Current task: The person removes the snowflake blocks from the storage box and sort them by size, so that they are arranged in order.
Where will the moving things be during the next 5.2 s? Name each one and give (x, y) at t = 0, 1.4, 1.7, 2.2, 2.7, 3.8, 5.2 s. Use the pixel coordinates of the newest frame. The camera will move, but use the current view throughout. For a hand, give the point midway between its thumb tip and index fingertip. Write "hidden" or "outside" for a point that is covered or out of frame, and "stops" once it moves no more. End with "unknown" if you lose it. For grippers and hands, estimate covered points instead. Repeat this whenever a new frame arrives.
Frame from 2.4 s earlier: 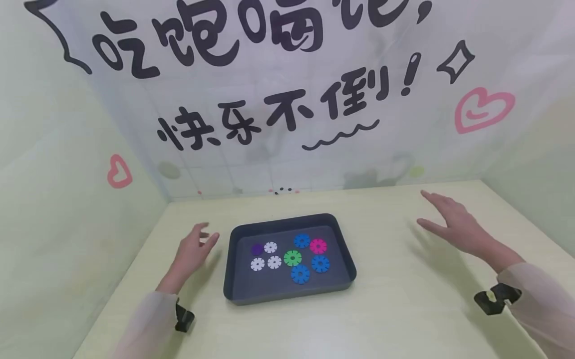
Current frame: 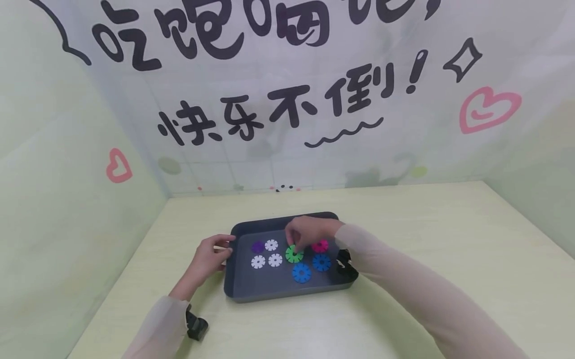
green snowflake block: (295, 255) (368, 243) stops
blue snowflake block: (302, 272) (302, 272) (302, 272) (302, 272) (302, 272) (304, 271) (392, 243)
right hand: (294, 251) (371, 240) (369, 236) (340, 237) (309, 260) (304, 270) (394, 239)

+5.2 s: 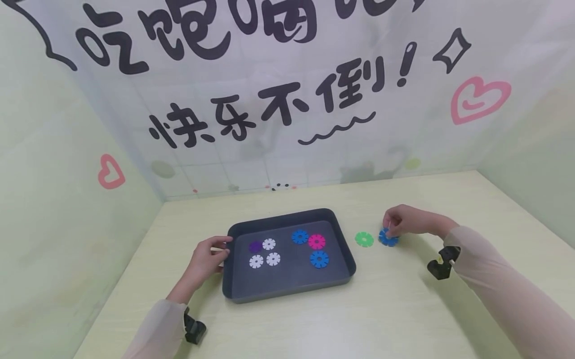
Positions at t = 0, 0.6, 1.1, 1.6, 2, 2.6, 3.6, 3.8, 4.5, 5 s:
blue snowflake block: (300, 237) (300, 237) (300, 237) (300, 237) (300, 237) (299, 237) (298, 237) (299, 238) (301, 237) (324, 222)
right hand: (389, 233) (386, 232) (384, 232) (348, 234) (315, 239) (294, 236) (297, 240) (298, 242) (298, 238) (323, 224)

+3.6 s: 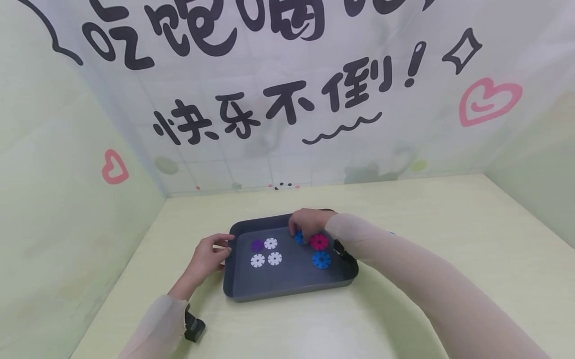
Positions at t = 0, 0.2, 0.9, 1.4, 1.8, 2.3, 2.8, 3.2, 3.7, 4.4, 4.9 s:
blue snowflake block: (301, 237) (301, 238) (303, 237) (327, 223) (372, 223) (414, 237) stops
right hand: (300, 240) (301, 242) (301, 238) (326, 224) (372, 223) (415, 233) (413, 233) (413, 235) (409, 229) (354, 234) (326, 236)

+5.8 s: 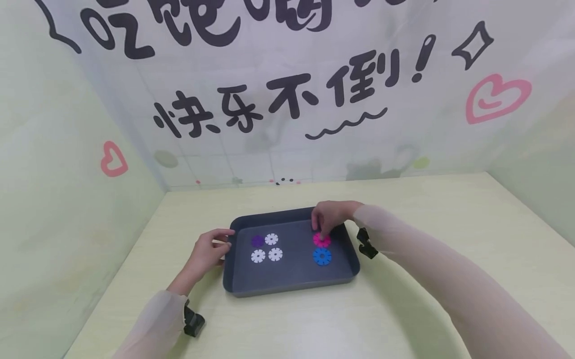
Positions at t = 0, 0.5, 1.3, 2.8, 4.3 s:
pink snowflake block: (322, 239) (321, 239) (323, 240) (396, 222) (438, 237)
right hand: (320, 236) (321, 239) (321, 237) (400, 221) (432, 225)

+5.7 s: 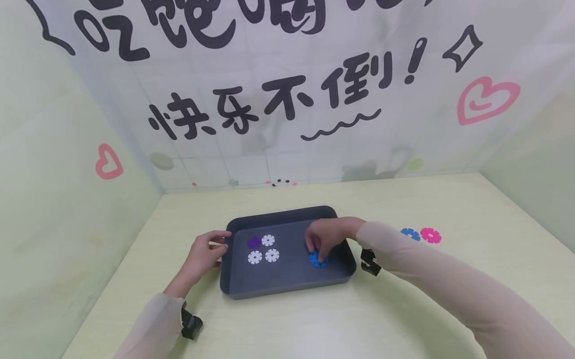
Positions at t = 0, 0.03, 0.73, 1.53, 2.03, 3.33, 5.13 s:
blue snowflake block: (318, 259) (319, 259) (316, 258) (322, 246) (372, 228) (456, 234) (455, 235)
right hand: (318, 257) (318, 257) (318, 257) (323, 244) (374, 226) (461, 231) (339, 239)

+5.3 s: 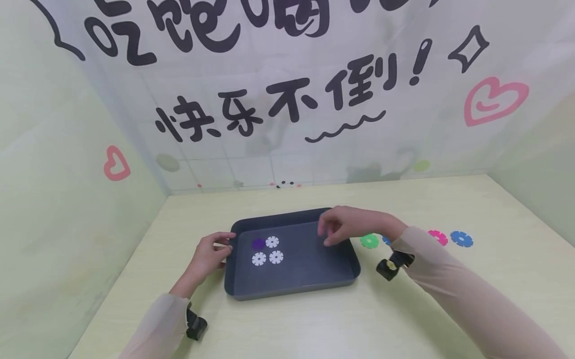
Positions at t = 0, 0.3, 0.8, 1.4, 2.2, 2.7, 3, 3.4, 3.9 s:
small white snowflake block: (276, 257) (276, 257) (276, 257) (275, 257) (279, 253) (296, 239) (320, 230) (360, 219) (418, 219)
right hand: (325, 242) (300, 243) (280, 252) (276, 256) (280, 251) (298, 238) (322, 228) (364, 218) (424, 219)

